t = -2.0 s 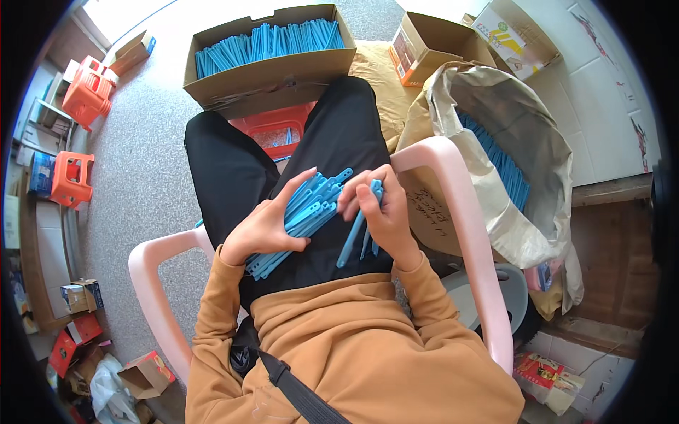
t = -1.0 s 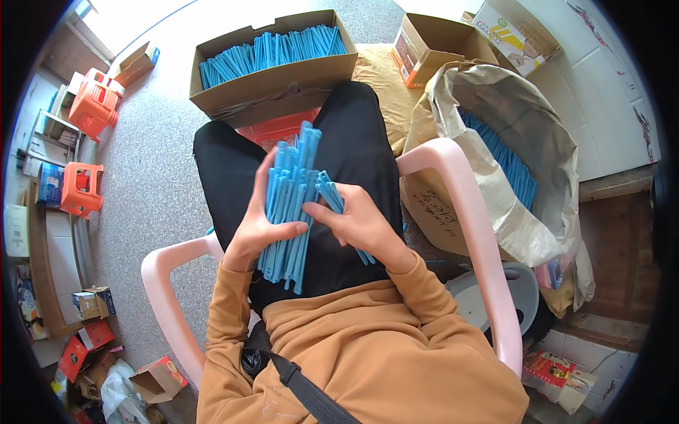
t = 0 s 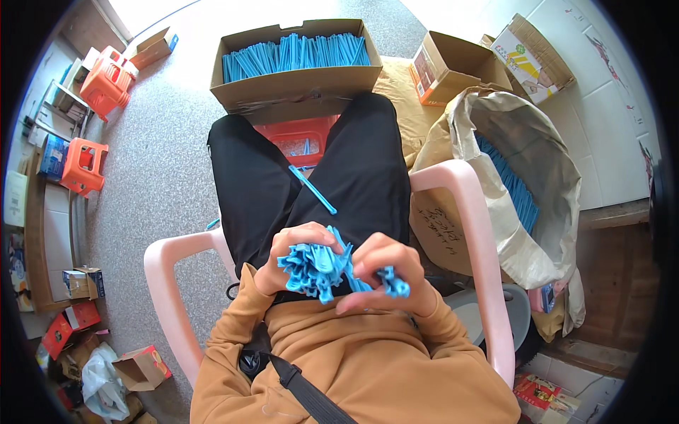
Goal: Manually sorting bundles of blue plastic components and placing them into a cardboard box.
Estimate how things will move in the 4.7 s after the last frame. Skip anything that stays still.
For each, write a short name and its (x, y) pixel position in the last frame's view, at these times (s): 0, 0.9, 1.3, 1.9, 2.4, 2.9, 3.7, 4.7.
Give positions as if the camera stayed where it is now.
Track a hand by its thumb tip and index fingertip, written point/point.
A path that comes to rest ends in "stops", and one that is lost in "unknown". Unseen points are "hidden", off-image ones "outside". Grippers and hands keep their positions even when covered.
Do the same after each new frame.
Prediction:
bundle of blue plastic sticks: (314, 268) (282, 294) (266, 271) (255, 255) (260, 255) (264, 257) (264, 254) (297, 209)
bundle of blue plastic sticks: (390, 282) (396, 246) (379, 246) (373, 226) (360, 245) (352, 249) (418, 213) (379, 199)
left hand: (338, 280)/(331, 241) (322, 295)/(314, 271) (309, 288)/(297, 253) (298, 278)/(283, 241) (301, 278)/(285, 242) (300, 282)/(289, 243) (301, 280)/(286, 241) (313, 232)/(320, 199)
right hand: (340, 318)/(353, 274) (346, 269)/(371, 231) (331, 270)/(351, 249) (358, 237)/(368, 231) (340, 264)/(352, 249) (340, 263)/(344, 240) (385, 234)/(390, 218) (360, 194)/(360, 187)

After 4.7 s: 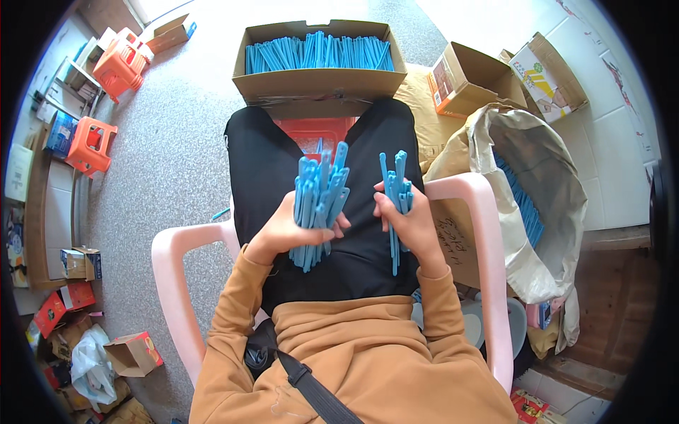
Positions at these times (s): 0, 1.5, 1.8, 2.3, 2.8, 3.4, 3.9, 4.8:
bundle of blue plastic sticks: (316, 207) (339, 213) stops
bundle of blue plastic sticks: (397, 204) (413, 217) (405, 212) (389, 186) (467, 168) (441, 219) (447, 215) (416, 228)
left hand: (331, 231)/(340, 199) (355, 215)/(356, 209) (356, 217)/(358, 210) (356, 222)/(359, 214) (356, 223)/(360, 217) (354, 218)/(359, 211) stops
right hand: (379, 198)/(379, 190) (402, 205)/(414, 185) (389, 194)/(392, 181) (372, 170)/(383, 162) (453, 147)/(464, 131) (413, 218)/(423, 217) (431, 199)/(437, 205) (405, 242)/(409, 241)

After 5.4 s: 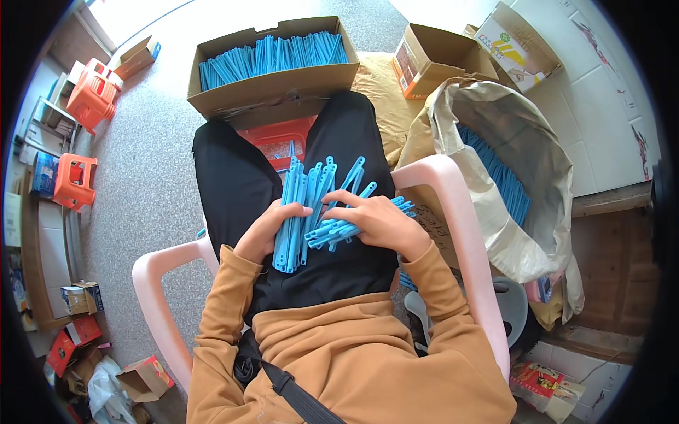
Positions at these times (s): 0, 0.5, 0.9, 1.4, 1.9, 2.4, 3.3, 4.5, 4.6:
bundle of blue plastic sticks: (293, 215) (284, 210) (285, 207) (271, 215) (214, 203) (206, 202) (278, 227) (324, 228) (326, 229)
bundle of blue plastic sticks: (359, 223) (347, 211) (351, 211) (347, 211) (314, 258) (317, 248) (327, 206) (373, 215) (374, 215)
left hand: (307, 210)/(315, 202) (292, 204)/(304, 198) (294, 202)/(306, 191) (292, 219)/(286, 203) (232, 203)/(229, 189) (222, 204)/(220, 189) (316, 254)/(303, 226) (350, 246)/(331, 219) (351, 247)/(331, 219)
right hand: (359, 224)/(331, 217) (338, 211)/(319, 205) (334, 213)/(319, 209) (337, 222)/(337, 216) (304, 270)/(291, 265) (301, 263)/(284, 254) (310, 221)/(305, 198) (336, 233)/(339, 206) (338, 233)/(341, 207)

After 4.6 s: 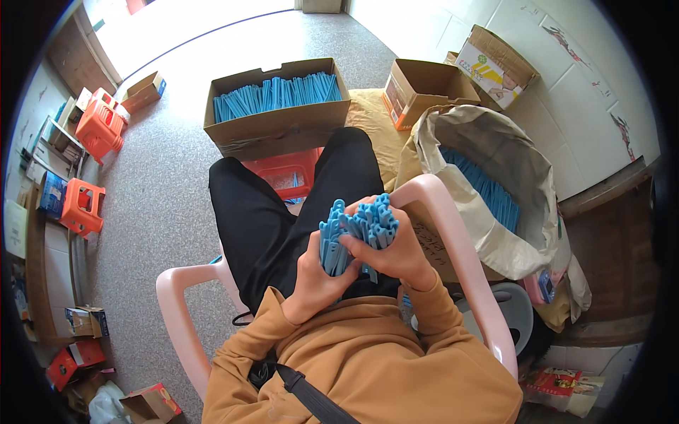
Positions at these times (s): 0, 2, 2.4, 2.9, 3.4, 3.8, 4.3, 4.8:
bundle of blue plastic sticks: (334, 244) (326, 247) (325, 247) (327, 243) (321, 241) (329, 245) (333, 245) (333, 252)
bundle of blue plastic sticks: (375, 226) (356, 247) (362, 246) (363, 248) (348, 247) (367, 237) (364, 237) (380, 257)
left hand: (357, 258)/(339, 235) (348, 270)/(340, 228) (348, 270)/(342, 232) (353, 267)/(339, 224) (344, 274)/(333, 226) (349, 278)/(336, 227) (353, 276)/(339, 231) (355, 287)/(346, 232)
right hand: (346, 243)/(347, 221) (338, 259)/(347, 226) (344, 258)/(347, 230) (339, 255)/(353, 229) (328, 253)/(341, 222) (335, 260)/(344, 228) (340, 249)/(348, 207) (347, 273)/(352, 224)

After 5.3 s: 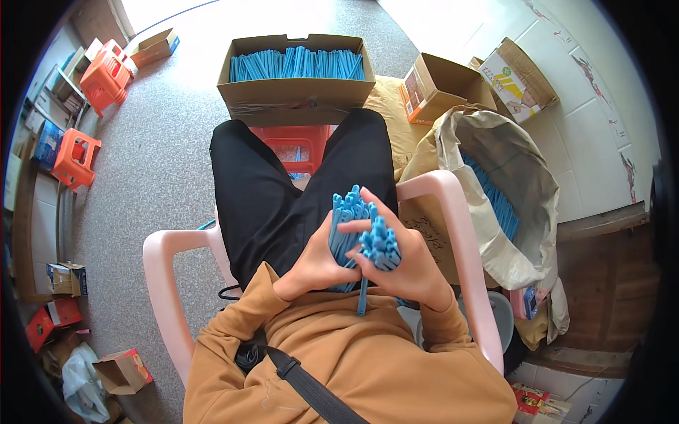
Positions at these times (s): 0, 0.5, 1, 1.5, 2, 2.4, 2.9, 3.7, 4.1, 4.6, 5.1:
bundle of blue plastic sticks: (346, 228) (337, 220) (342, 223) (337, 222) (333, 219) (328, 220) (326, 220) (336, 234) (325, 232) (318, 235) (316, 252)
bundle of blue plastic sticks: (379, 246) (363, 229) (372, 223) (373, 226) (375, 227) (380, 227) (370, 234) (387, 245) (374, 243) (363, 257) (372, 263)
left hand: (364, 273)/(360, 214) (360, 254)/(345, 203) (357, 258)/(340, 198) (348, 238)/(340, 206) (349, 235)/(337, 205) (350, 234)/(331, 206) (347, 234)/(325, 205) (351, 258)/(333, 227) (345, 256)/(324, 223) (344, 266)/(325, 219) (337, 285)/(329, 232)
right hand: (360, 259)/(364, 193) (343, 238)/(354, 195) (345, 226)/(357, 190) (351, 221)/(362, 185) (353, 217)/(367, 187) (357, 220)/(372, 187) (342, 240)/(359, 188) (365, 264)/(361, 195) (345, 252)/(360, 208) (340, 261)/(349, 221) (336, 284)/(342, 240)

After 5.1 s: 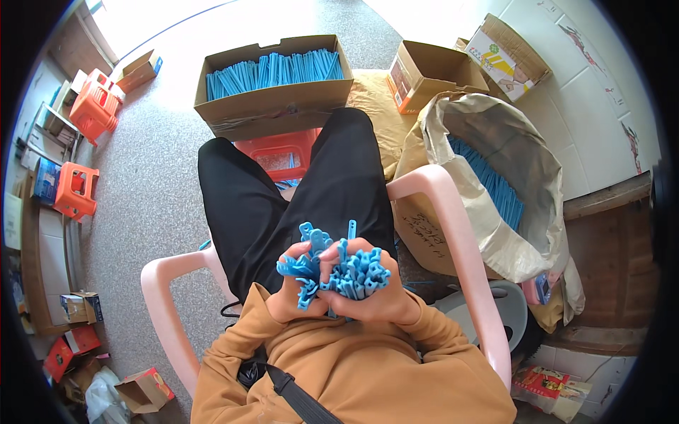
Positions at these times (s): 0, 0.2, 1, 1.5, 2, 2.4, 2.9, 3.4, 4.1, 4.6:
bundle of blue plastic sticks: (306, 265) (315, 259) (313, 249) (310, 243) (305, 245) (317, 236) (326, 236) (322, 240) (313, 237) (253, 231)
bundle of blue plastic sticks: (358, 276) (365, 279) (369, 265) (366, 246) (365, 261) (361, 257) (358, 248) (376, 250) (385, 262) (356, 272)
left hand: (333, 294)/(315, 245) (339, 297)/(314, 239) (340, 279)/(317, 229) (327, 269)/(312, 223) (320, 272)/(311, 230) (336, 268)/(315, 224) (327, 273)/(312, 218) (329, 262)/(310, 220) (339, 252)/(300, 203) (289, 234)/(236, 184)
right hand: (324, 299)/(323, 255) (332, 301)/(333, 267) (331, 264)/(351, 237) (332, 250)/(347, 218) (333, 272)/(331, 234) (327, 273)/(330, 236) (320, 263)/(342, 224) (343, 277)/(357, 232) (359, 288)/(384, 197) (340, 308)/(338, 195)

